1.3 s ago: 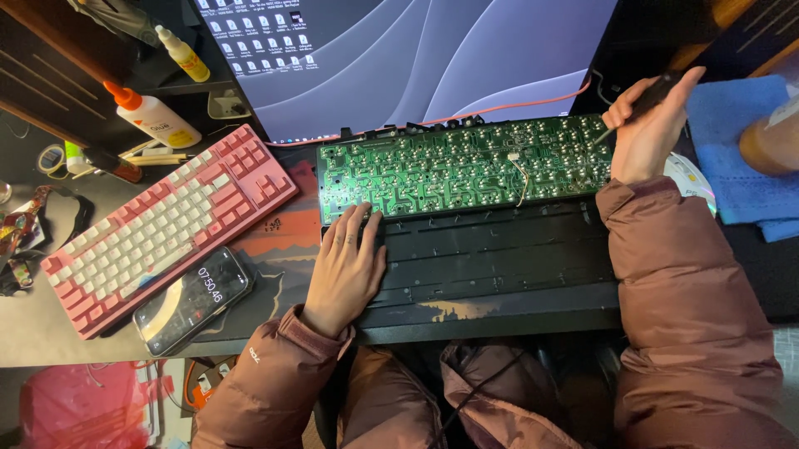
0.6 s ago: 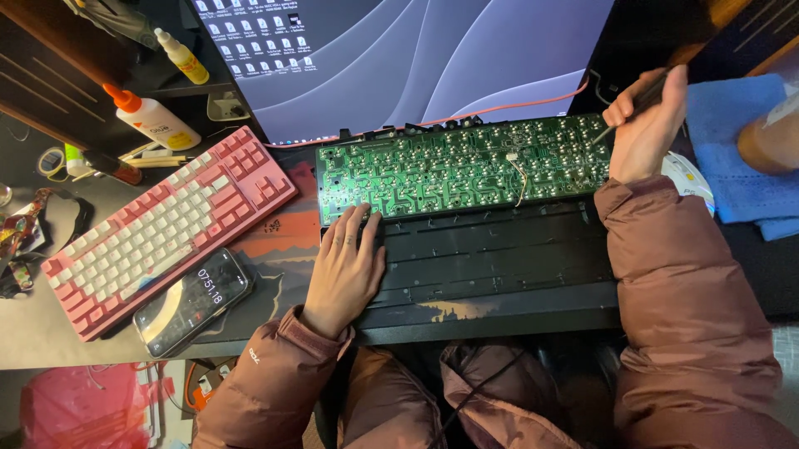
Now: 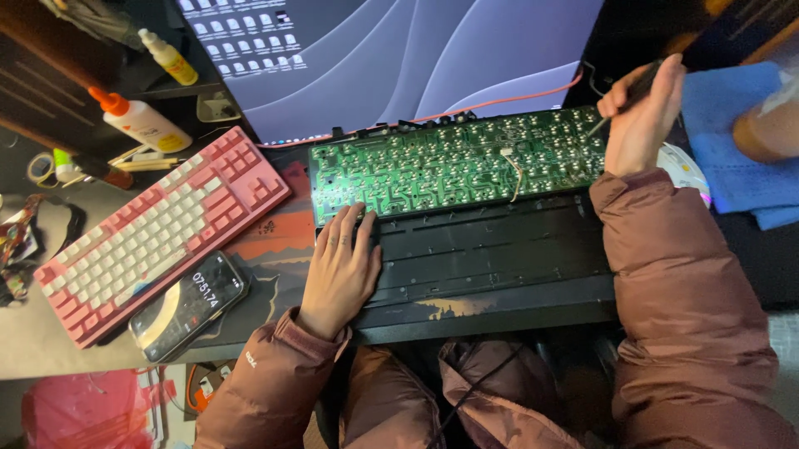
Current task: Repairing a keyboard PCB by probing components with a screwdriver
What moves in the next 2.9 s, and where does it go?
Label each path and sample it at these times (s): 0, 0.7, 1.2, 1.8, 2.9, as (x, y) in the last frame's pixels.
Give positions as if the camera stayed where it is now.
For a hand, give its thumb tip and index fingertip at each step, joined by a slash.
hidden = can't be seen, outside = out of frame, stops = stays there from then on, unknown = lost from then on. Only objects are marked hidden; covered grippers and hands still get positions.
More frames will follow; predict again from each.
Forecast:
black-handled screwdriver: (627, 97) (631, 91) (614, 80) (613, 83) (626, 77)
right hand: (677, 59)/(637, 87) (689, 52)/(641, 77) (659, 40)/(619, 74) (672, 45)/(618, 72) (692, 52)/(634, 58)

